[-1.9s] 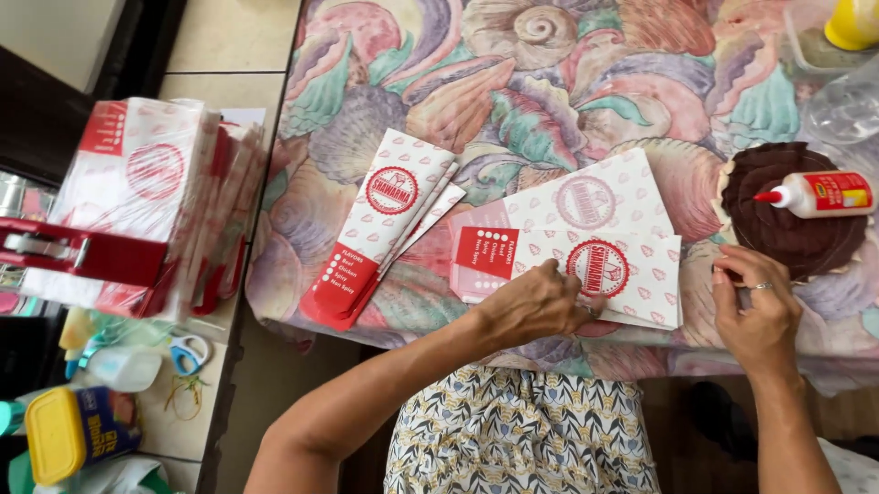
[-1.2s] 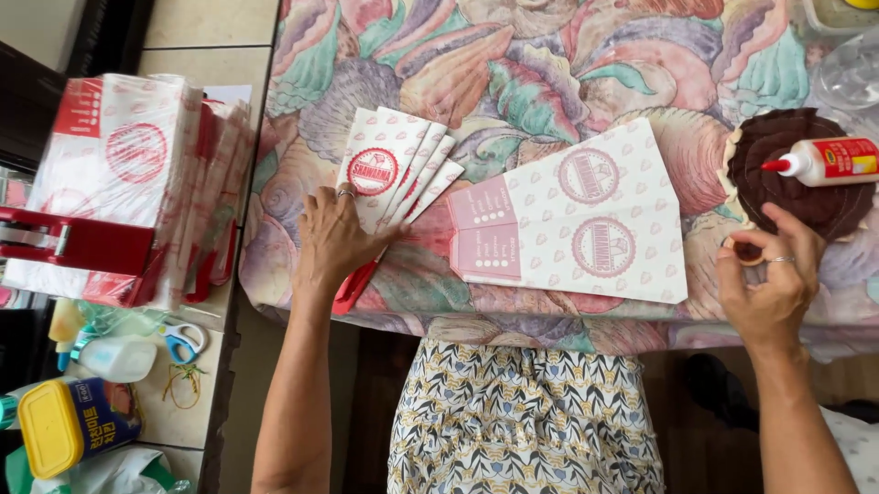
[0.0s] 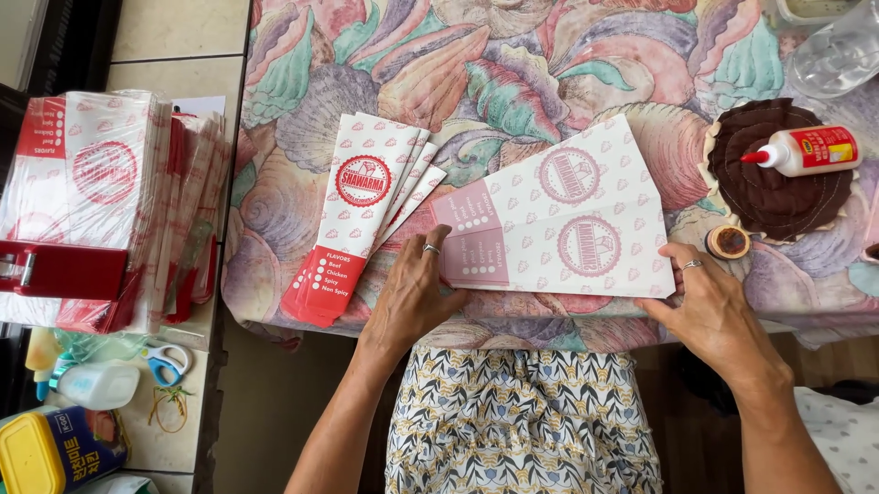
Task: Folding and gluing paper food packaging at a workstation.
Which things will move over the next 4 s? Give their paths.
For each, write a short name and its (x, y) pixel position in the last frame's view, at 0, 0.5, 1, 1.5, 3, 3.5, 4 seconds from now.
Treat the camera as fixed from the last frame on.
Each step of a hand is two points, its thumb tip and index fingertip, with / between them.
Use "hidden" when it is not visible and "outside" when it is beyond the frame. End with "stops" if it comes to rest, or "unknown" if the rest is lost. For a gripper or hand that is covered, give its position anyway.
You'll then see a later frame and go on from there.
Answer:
left hand: (463, 293)/(447, 229) (472, 292)/(453, 253) (471, 286)/(453, 258) (467, 286)/(453, 257) (471, 285)/(456, 255) (466, 274)/(456, 254) (469, 288)/(456, 253)
right hand: (644, 306)/(664, 250) (599, 299)/(603, 266) (576, 292)/(577, 289) (576, 288)/(575, 285) (559, 283)/(560, 282) stops

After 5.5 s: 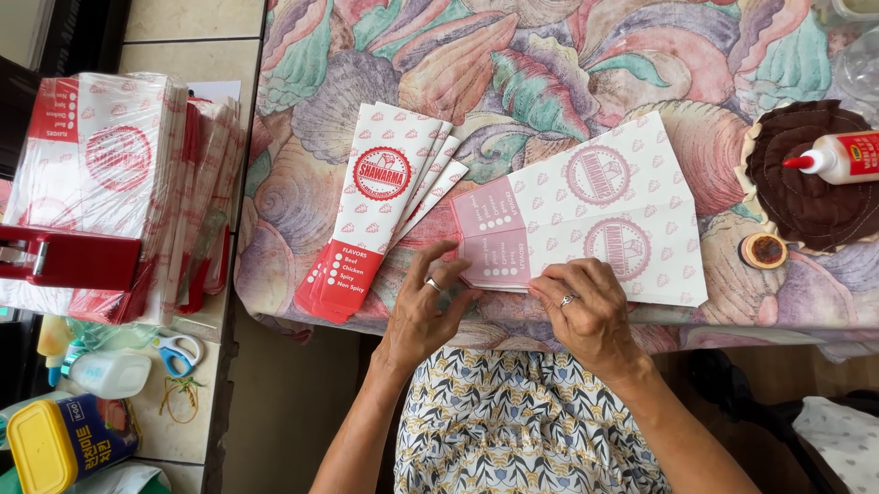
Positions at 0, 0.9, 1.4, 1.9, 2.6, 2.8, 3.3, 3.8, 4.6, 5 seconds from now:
left hand: (481, 290)/(473, 263) (478, 285)/(475, 280) (481, 275)/(475, 278) (481, 272)/(471, 279) (477, 275)/(486, 275) (506, 300)/(507, 308) (524, 321)/(537, 284) (545, 342)/(546, 284) (540, 356)/(574, 279) (533, 357)/(572, 282)
right hand: (532, 285)/(534, 287) (532, 287)/(535, 289) (538, 284)/(540, 285) (538, 280)/(534, 279) (540, 282)/(544, 284) (554, 285)/(556, 285) (567, 280)/(566, 277) (594, 296)/(601, 287) (618, 296)/(630, 286) (627, 296)/(637, 288)

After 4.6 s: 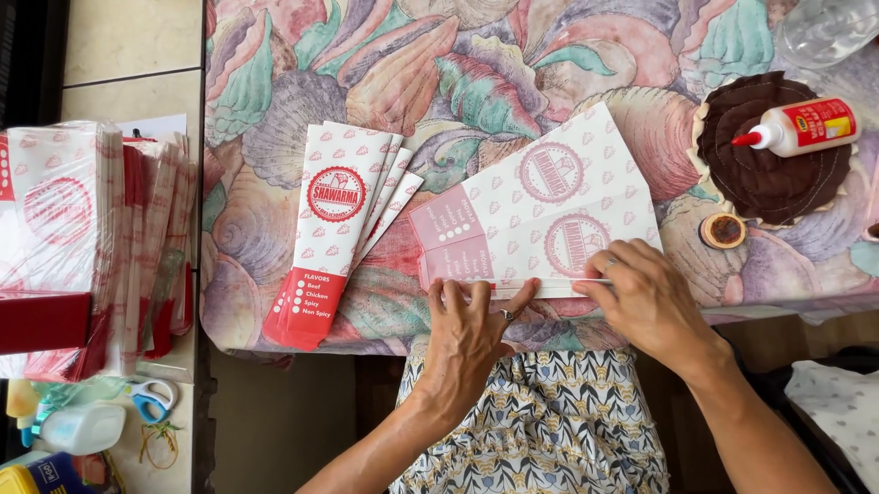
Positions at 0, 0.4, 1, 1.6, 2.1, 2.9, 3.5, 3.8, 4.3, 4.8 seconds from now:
small round tan cap with dark center: (722, 231) (722, 231) (722, 231) (722, 231) (558, 286) (654, 285) (507, 279) (526, 284) (478, 283) (400, 279)
left hand: (514, 354)/(535, 276) (508, 356)/(534, 278) (505, 349)/(532, 278) (508, 349)/(532, 278) (513, 351)/(531, 281) (490, 333)/(535, 279) (511, 320)/(484, 276) (506, 323)/(476, 273) (514, 314)/(482, 273) (412, 287)/(396, 278)
right hand: (582, 287)/(593, 276) (591, 286)/(599, 277) (603, 281)/(623, 276) (701, 264)/(689, 251) (551, 311)/(549, 288) (652, 298)/(663, 277) (496, 294)/(492, 265) (516, 305)/(512, 270) (536, 304)/(535, 285) (534, 297)/(532, 284)

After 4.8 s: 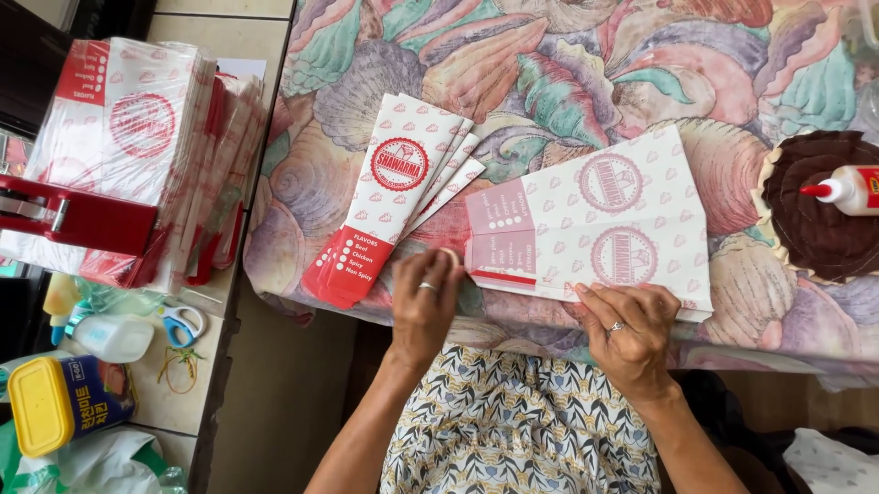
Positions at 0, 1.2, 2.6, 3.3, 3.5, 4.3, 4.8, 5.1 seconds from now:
red and white shawarma paper wrapper: (593, 225) (593, 225) (595, 243) (590, 250) (594, 247) (594, 249) stops
left hand: (461, 267)/(448, 255) (531, 317)/(553, 302) (562, 306)/(554, 266) (503, 269)/(510, 269) (505, 273)/(505, 277) (494, 264)/(514, 256) (507, 258)/(509, 265) (499, 255)/(512, 257)
right hand: (578, 301)/(579, 288) (576, 286)/(589, 295) (579, 263)/(579, 262) (565, 273)/(566, 272) (582, 275)/(579, 272) (665, 294)/(652, 286) (653, 291)/(654, 293) (666, 300)/(660, 294)

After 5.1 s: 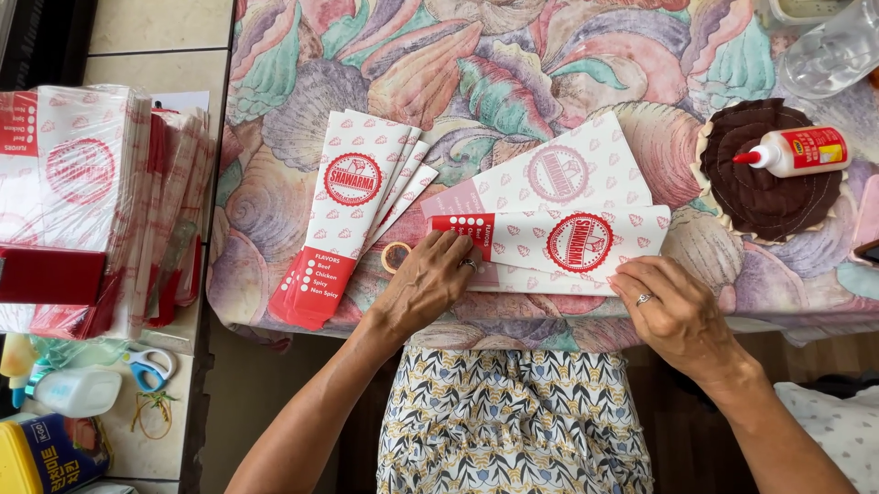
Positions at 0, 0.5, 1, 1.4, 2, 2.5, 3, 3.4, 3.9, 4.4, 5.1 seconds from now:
small round tan cap with dark center: (396, 257) (396, 257) (396, 257) (396, 257) (396, 257) (396, 257) (455, 238) (502, 224) hidden hidden (615, 276)
left hand: (459, 257)/(471, 258) (470, 267)/(472, 269) (472, 260)/(482, 263) (480, 267)/(503, 256) (492, 287)/(516, 253) (532, 332)/(543, 258) (502, 307)/(531, 273) (500, 316)/(542, 263) (496, 312)/(544, 262) (492, 310)/(545, 264) (513, 325)/(541, 266)
right hand: (620, 280)/(614, 275) (627, 264)/(619, 270) (626, 285)/(622, 282) (629, 290)/(604, 282) (632, 293)/(601, 282) (629, 275)/(601, 274) (429, 237)/(394, 249) (503, 243)/(495, 224) (514, 229)/(503, 214) (498, 229)/(489, 215) (611, 295)/(610, 280)

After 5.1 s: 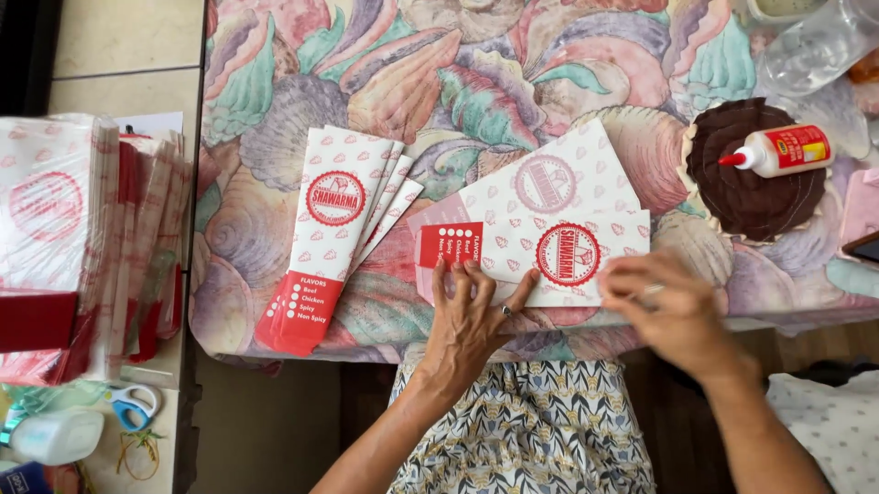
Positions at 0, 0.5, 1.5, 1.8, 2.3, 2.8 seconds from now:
small round tan cap with dark center: (608, 281) (704, 254) (703, 254) (667, 220) (646, 214) (432, 234)
left hand: (507, 335)/(533, 275) (521, 342)/(537, 266) (547, 330)/(562, 278) (556, 334)/(563, 279) (523, 330)/(558, 280) (539, 326)/(554, 292)
right hand: (605, 302)/(603, 287) (691, 266)/(692, 243) (681, 270)/(696, 255) (652, 224)/(658, 209) (636, 233)/(635, 205) (425, 235)/(415, 229)

